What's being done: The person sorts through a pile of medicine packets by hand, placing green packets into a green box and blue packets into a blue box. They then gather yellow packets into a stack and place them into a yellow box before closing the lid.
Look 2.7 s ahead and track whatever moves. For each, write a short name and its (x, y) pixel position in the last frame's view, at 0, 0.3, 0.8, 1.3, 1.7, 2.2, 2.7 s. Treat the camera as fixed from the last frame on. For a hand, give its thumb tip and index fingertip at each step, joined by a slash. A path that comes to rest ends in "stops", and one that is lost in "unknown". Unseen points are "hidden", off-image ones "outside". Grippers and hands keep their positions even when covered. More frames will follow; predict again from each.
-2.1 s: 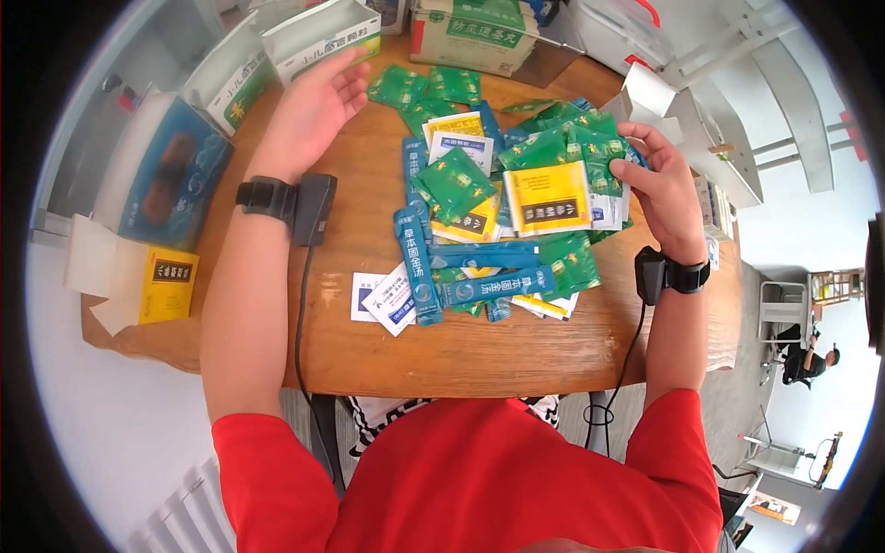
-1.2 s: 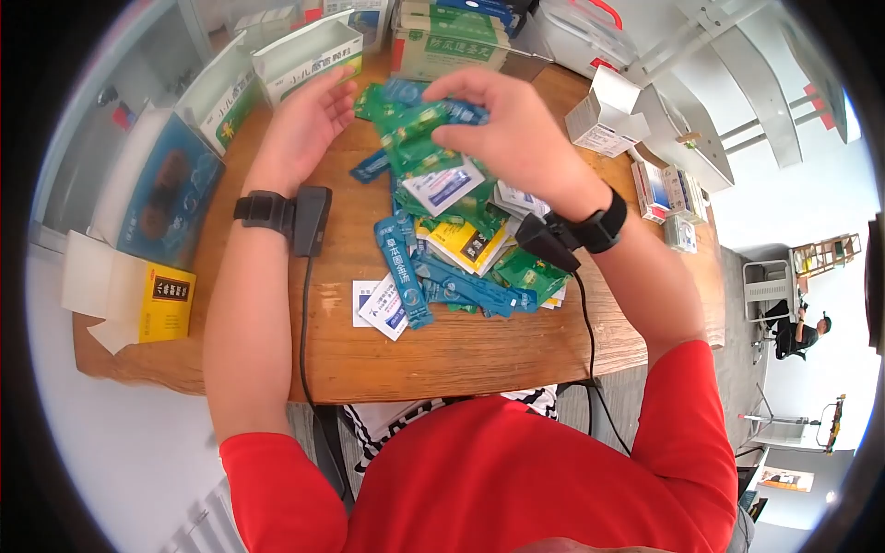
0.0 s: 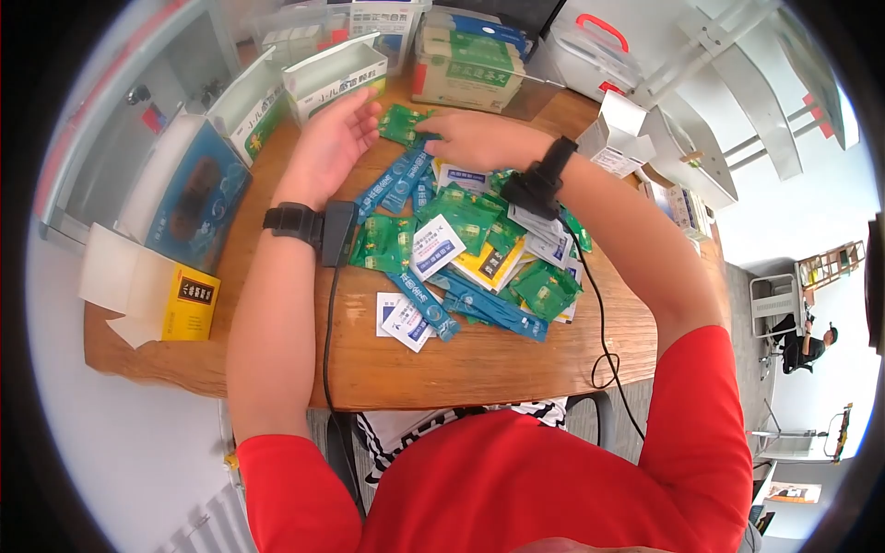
stack of white packets: (539, 229) (539, 229) (539, 229) (540, 219) (520, 214) (536, 162) (416, 165)
right hand: (430, 139)/(423, 121) (416, 126)/(408, 113) (549, 137)/(539, 126) (576, 248)/(552, 197) (561, 226)/(543, 197) (560, 167)/(557, 166) (566, 203)/(564, 191)

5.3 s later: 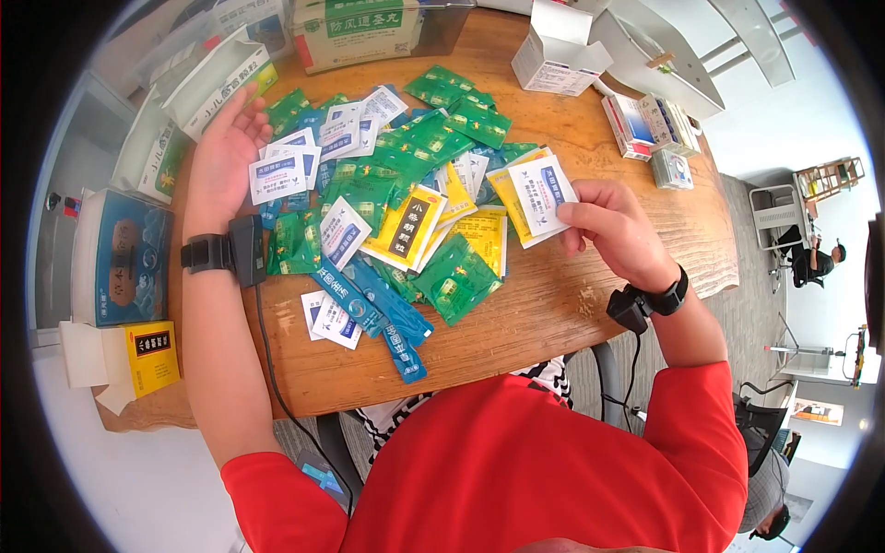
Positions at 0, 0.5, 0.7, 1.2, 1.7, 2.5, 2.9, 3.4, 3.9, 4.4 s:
yellow and white packets bunch: (535, 196) (554, 165) (555, 162) (552, 164) (554, 167) (580, 151) (593, 163) (610, 165) (596, 142) (589, 142)
right hand: (559, 207)/(552, 223) (578, 180)/(569, 196) (578, 176)/(574, 196) (572, 180)/(573, 202) (575, 177)/(572, 199) (592, 149)/(600, 176) (601, 167)/(608, 192) (618, 165)/(616, 187) (604, 145)/(609, 173) (600, 148)/(608, 175)

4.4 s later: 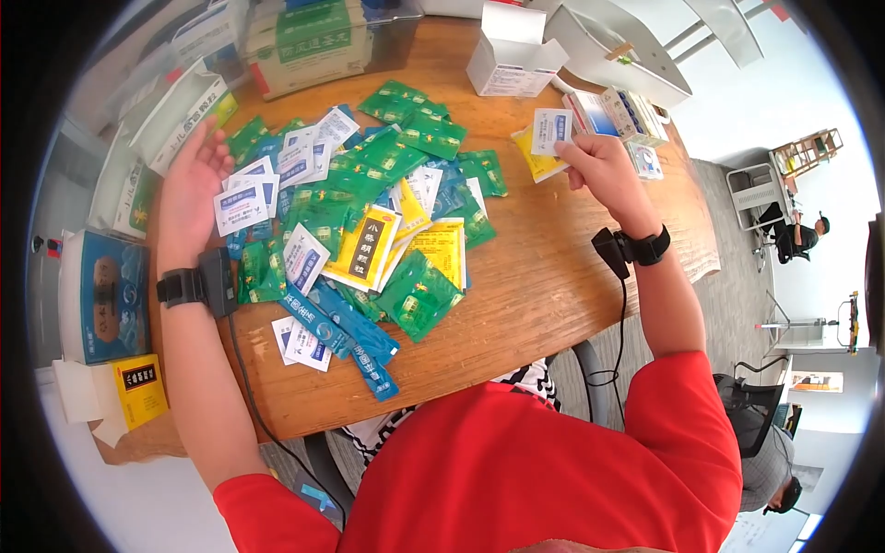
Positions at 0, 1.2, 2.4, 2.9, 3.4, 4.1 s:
yellow and white packets bunch: (546, 142) (555, 167) (527, 183) (519, 191) stops
right hand: (559, 148)/(569, 174) (566, 168)/(574, 192) (539, 191)/(550, 197) (472, 223)/(467, 162) (444, 208)/(428, 146) (437, 199)/(436, 170)

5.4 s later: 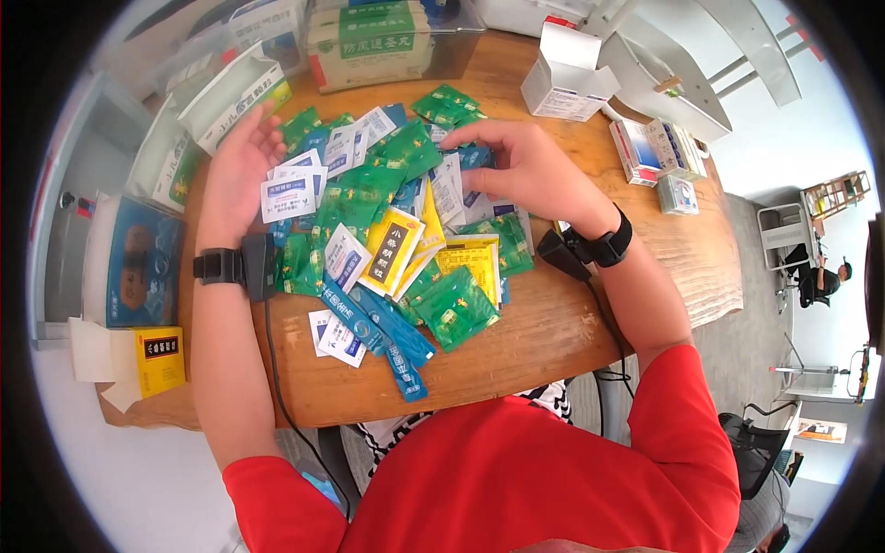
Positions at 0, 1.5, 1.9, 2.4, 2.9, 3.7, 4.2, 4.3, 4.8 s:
bundle of blue stick packets: (474, 156) (534, 130) (547, 91) (593, 109) (618, 112) (596, 119) (601, 116) (602, 115) (568, 130)
pair of white packets: hidden hidden hidden (496, 178) (470, 174) (519, 181) stops
pair of blue stick packets: hidden (404, 119) (404, 119) (404, 119) (404, 119) (415, 156) (400, 132) (404, 128) (465, 99)
left hand: (255, 111)/(273, 105) (564, 207)/(556, 113) (564, 144)/(547, 135) (490, 190)/(454, 155) (411, 199)/(387, 172) (446, 175)/(396, 152) (419, 151)/(379, 146) (423, 144)/(387, 144) (489, 103)/(464, 108)
right hand: (459, 179)/(446, 149) (546, 126)/(535, 130) (550, 114)/(510, 110) (606, 86)/(563, 78) (607, 85)/(598, 91) (577, 102)/(583, 143) (583, 104)/(569, 131) (586, 104)/(569, 129) (550, 98)/(550, 130)

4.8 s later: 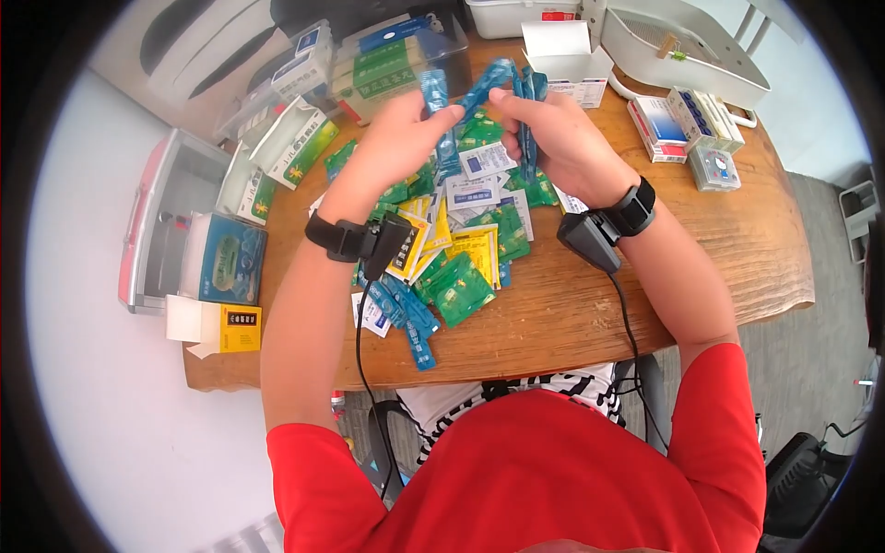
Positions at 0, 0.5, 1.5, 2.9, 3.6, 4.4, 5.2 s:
bundle of blue stick packets: (530, 118) (538, 109) (562, 85) (535, 102) (513, 130) (449, 230) (479, 194)
pair of blue stick packets: (454, 113) (506, 124) hidden hidden hidden hidden hidden
single blue stick packet: hidden hidden hidden (477, 121) (508, 134) hidden hidden
left hand: (459, 113)/(447, 122) (524, 126)/(496, 122) (500, 166)/(507, 157) (470, 116)/(460, 115) (381, 168)/(382, 155) (415, 350)/(414, 299) (390, 312)/(388, 305)
right hand: (492, 95)/(504, 122) (491, 92)/(489, 107) (527, 69)/(529, 77) (508, 78)/(508, 93) (482, 113)/(480, 125) (415, 231)/(417, 241) (445, 205)/(455, 218)

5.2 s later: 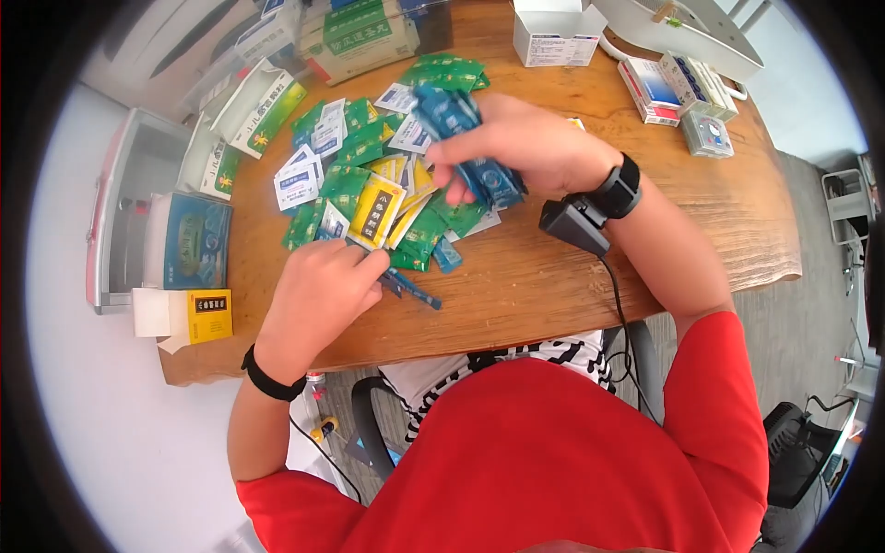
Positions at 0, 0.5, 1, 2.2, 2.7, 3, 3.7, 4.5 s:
bundle of blue stick packets: (467, 145) (492, 109) (482, 127) (476, 126) (476, 110) (476, 115) (492, 112) (514, 88)
small bunch of blue stick packets: (391, 278) (396, 285) (393, 270) (368, 182) (413, 98) (434, 99) (437, 89) (475, 118)
left hand: (368, 283)/(366, 275) (386, 298)/(397, 281) (378, 267)/(366, 254) (373, 209)/(356, 209) (393, 66)/(391, 86) (422, 64)/(442, 68) (424, 62)/(448, 69) (502, 101)/(489, 105)
right hand: (430, 158)/(440, 172) (443, 104)/(455, 118) (434, 121)/(446, 135) (430, 121)/(434, 141) (434, 86)/(417, 101) (430, 97)/(420, 100) (456, 69)/(452, 87) (489, 44)/(485, 57)

